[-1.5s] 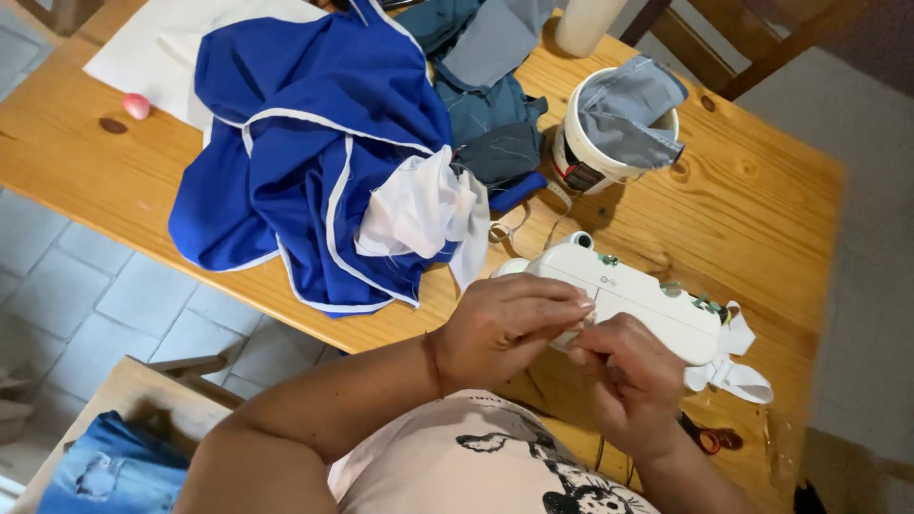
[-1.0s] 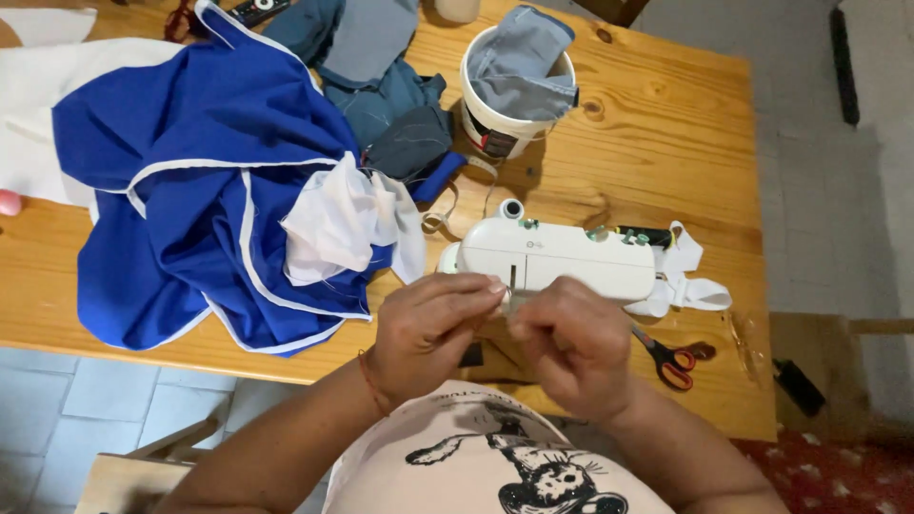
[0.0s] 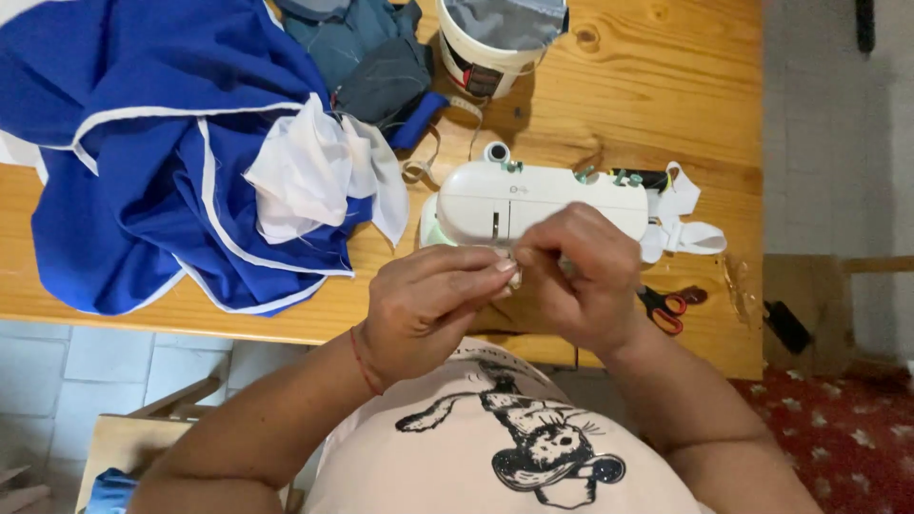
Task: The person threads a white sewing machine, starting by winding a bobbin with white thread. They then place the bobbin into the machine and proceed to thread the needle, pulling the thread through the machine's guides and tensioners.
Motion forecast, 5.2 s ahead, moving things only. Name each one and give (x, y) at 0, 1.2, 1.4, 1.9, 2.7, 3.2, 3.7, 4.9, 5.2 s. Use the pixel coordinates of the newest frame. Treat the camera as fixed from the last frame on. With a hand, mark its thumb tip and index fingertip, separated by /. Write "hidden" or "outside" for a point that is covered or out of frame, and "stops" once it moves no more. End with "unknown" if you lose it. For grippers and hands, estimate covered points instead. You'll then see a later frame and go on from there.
small metal bobbin with white thread: (513, 277) (493, 274) (486, 262) (484, 261) (498, 271) (486, 245) (481, 241) (501, 245) (506, 259)
left hand: (485, 277)/(503, 271) (475, 285)/(490, 280) (478, 274)/(492, 269) (474, 279)/(491, 270) (482, 274)/(496, 266) (471, 261)/(485, 244) (468, 257)/(481, 242) (498, 253)/(499, 243) (495, 259)/(504, 256)
right hand: (509, 263)/(513, 266) (488, 285)/(491, 288) (487, 284)/(495, 287) (485, 289)/(495, 291) (498, 273)/(497, 281) (492, 286)/(490, 293) (478, 268)/(487, 279) (500, 215)/(497, 227) (508, 242)/(507, 251)

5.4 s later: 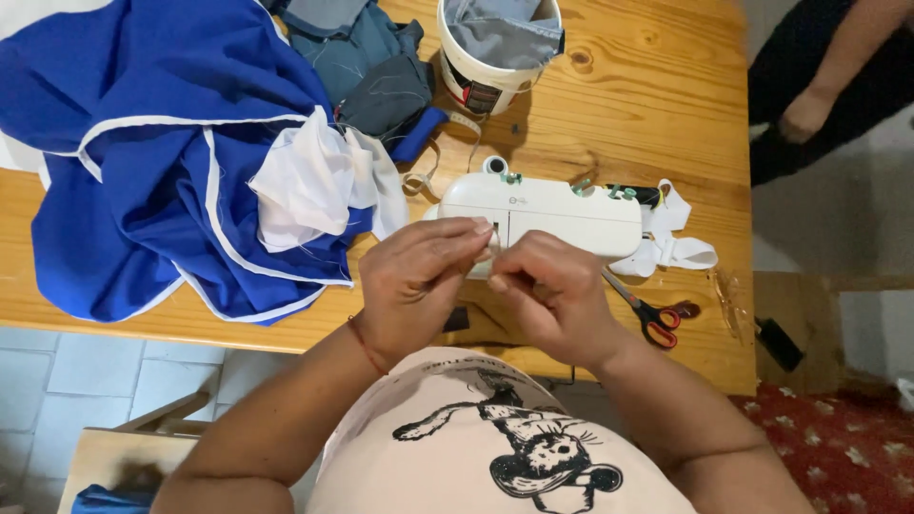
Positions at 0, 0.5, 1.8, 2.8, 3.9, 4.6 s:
small metal bobbin with white thread: (493, 238) (495, 247) (503, 258) (508, 256) (479, 234) (443, 266)
left hand: (485, 249)/(497, 242) (482, 261)/(497, 258) (489, 267)/(506, 262) (493, 259)/(505, 254) (472, 247)/(483, 241) (434, 268)/(437, 259)
right hand: (488, 264)/(496, 269) (485, 257)/(488, 266) (495, 259)/(496, 264) (497, 239)/(501, 246) (481, 254)/(483, 261) (441, 248)/(441, 260)

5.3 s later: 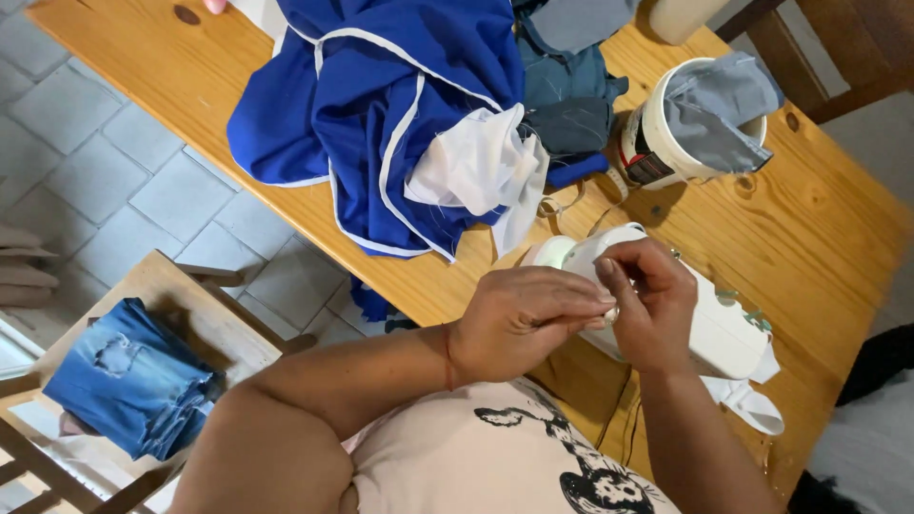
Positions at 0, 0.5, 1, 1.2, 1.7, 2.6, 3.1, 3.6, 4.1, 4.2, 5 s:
small metal bobbin with white thread: (610, 313) (579, 260) (594, 290) (598, 274) (597, 268) (612, 291) (606, 273) (601, 262) (594, 270) stops
left hand: (600, 310)/(610, 304) (576, 266)/(580, 256) (588, 289)/(595, 281) (593, 282)/(600, 276) (592, 274)/(598, 267) (601, 291)/(613, 286) (605, 275)/(612, 259) (600, 266)/(609, 241) (596, 277)/(605, 252) (594, 274)/(604, 250) (592, 275)/(592, 252)
right hand: (602, 260)/(599, 267) (566, 312)/(565, 319) (590, 284)/(590, 291) (585, 285)/(588, 292) (576, 298)/(575, 306) (618, 268)/(617, 275) (606, 261)/(599, 270) (609, 267)/(602, 277) (611, 266)/(603, 272) (611, 266)/(603, 272) (607, 272)/(607, 278)

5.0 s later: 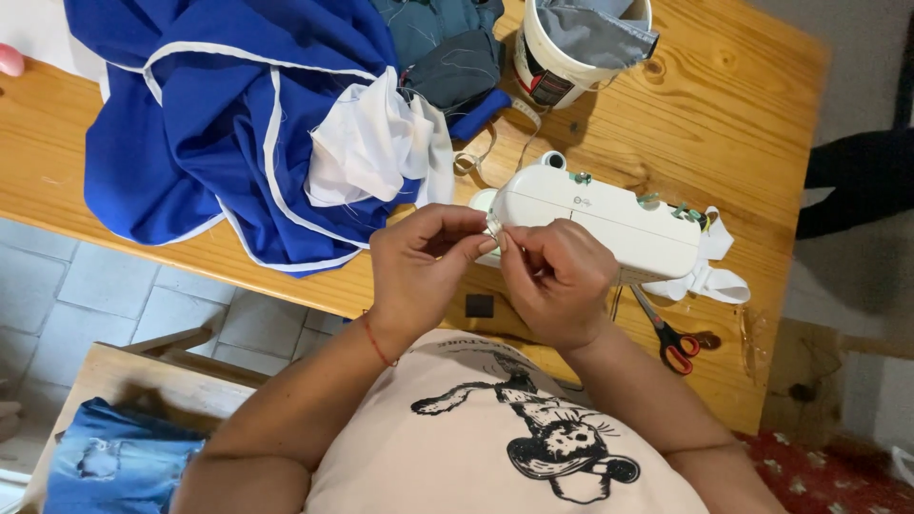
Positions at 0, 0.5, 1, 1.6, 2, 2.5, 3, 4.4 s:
right hand: (505, 231)/(508, 238) (513, 232)/(512, 243) (485, 256)/(483, 267) (496, 229)/(497, 236) (504, 221)/(502, 231) (501, 231)/(499, 239) (503, 234)/(505, 240) (503, 217)/(502, 227)

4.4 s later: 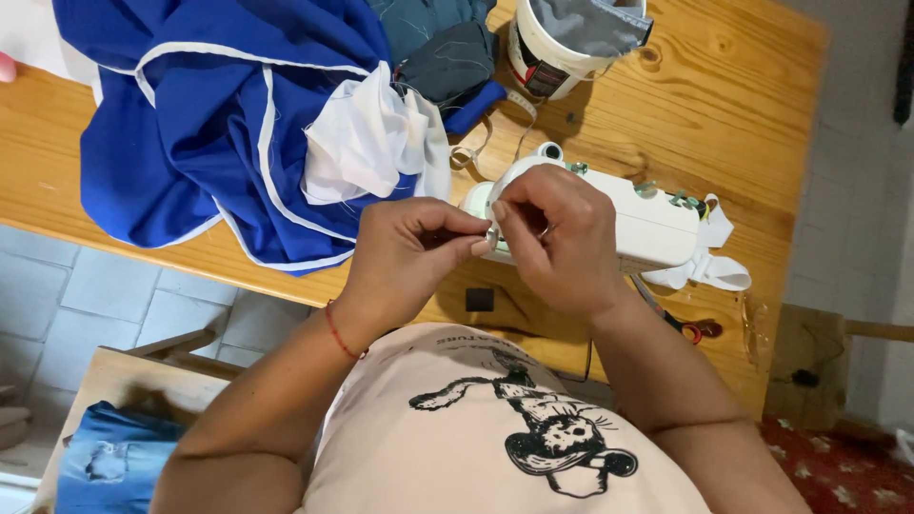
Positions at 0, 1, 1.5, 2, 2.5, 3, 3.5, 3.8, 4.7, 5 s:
small metal bobbin with white thread: (491, 236) (476, 215) (475, 219) (471, 231) (478, 241) (481, 227) (484, 241) (471, 217) (486, 229) (490, 218)
left hand: (484, 240)/(486, 218) (470, 223)/(471, 203) (471, 226)/(473, 204) (468, 236)/(466, 215) (470, 246)/(472, 226) (476, 239)/(476, 215) (480, 246)/(482, 228) (470, 227)/(469, 205) (484, 237)/(484, 215) (488, 229)/(488, 207)
right hand: (500, 209)/(500, 219) (475, 259)/(473, 262) (476, 266)/(479, 272) (481, 249)/(479, 254) (498, 224)/(492, 233) (487, 242)/(490, 252) (497, 223)/(499, 229) (476, 259)/(481, 264) (495, 249)/(494, 256) (494, 261)/(494, 268)

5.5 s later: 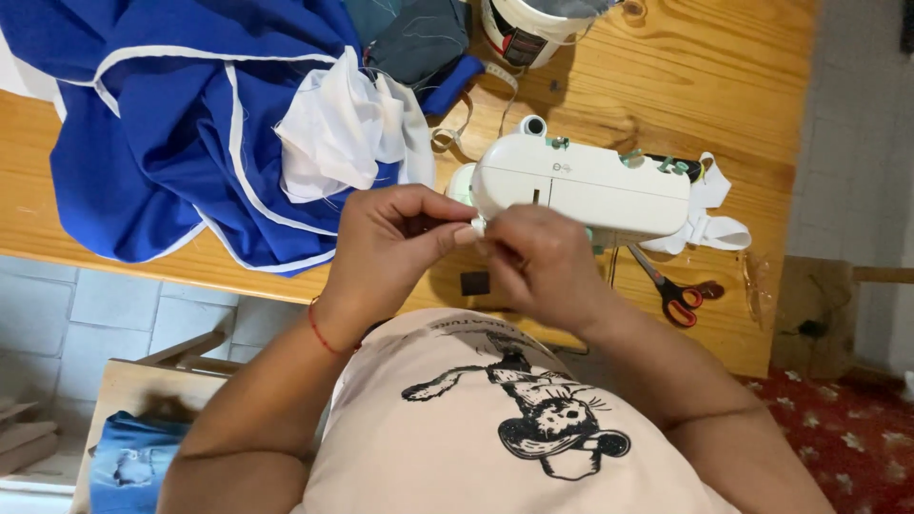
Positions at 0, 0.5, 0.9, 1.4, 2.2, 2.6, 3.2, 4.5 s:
small metal bobbin with white thread: (478, 224) (479, 236) (478, 234) (472, 226) (476, 216) (478, 226) (480, 223) (431, 160)
left hand: (473, 230)/(472, 206) (483, 243)/(484, 224) (478, 245)/(481, 224) (469, 232)/(467, 210) (475, 224)/(473, 204) (475, 232)/(476, 210) (489, 234)/(487, 209) (440, 159)/(430, 149)
right hand: (494, 245)/(489, 255) (495, 230)/(491, 238) (488, 238)/(490, 245) (473, 261)/(476, 265) (477, 254)/(478, 265) (490, 226)/(493, 234) (484, 246)/(485, 253) (628, 101)/(625, 99)

